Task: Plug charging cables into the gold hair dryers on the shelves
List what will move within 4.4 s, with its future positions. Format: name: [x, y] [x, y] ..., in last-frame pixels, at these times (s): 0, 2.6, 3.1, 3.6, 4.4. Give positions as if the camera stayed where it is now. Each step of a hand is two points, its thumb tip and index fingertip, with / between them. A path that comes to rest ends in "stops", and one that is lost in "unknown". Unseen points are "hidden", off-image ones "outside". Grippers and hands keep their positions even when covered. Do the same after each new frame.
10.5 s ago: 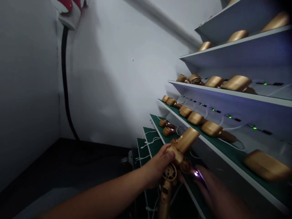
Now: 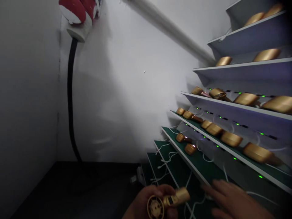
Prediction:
gold hair dryer: [167, 202] [144, 159] [149, 149] [168, 158] [173, 163]
gold hair dryer: hidden hidden [175, 151] [176, 168] [179, 170]
left hand: [162, 194]/[173, 191] [134, 154]/[140, 158] [138, 149]/[147, 147] [154, 154]/[163, 155] [160, 159]/[166, 160]

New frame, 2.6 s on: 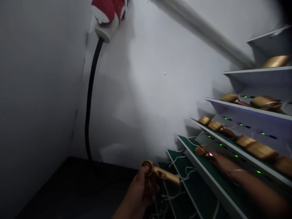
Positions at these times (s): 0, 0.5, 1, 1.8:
gold hair dryer: [160, 173] [166, 163] [192, 179] [197, 186]
gold hair dryer: hidden [200, 171] [202, 194] [205, 197]
left hand: [148, 165]/[155, 171] [154, 161]/[163, 160] [175, 171]/[184, 173] [180, 177]/[187, 179]

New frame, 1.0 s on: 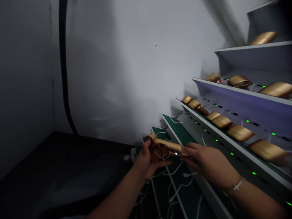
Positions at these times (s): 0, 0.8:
gold hair dryer: [163, 143] [168, 148]
left hand: [151, 137]/[159, 139] [155, 143]/[161, 145]
right hand: [183, 158]/[178, 152] [194, 161]/[196, 162]

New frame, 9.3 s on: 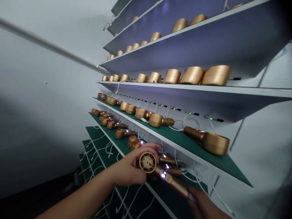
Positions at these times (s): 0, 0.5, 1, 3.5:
gold hair dryer: [160, 172] [163, 167] [162, 168] hidden

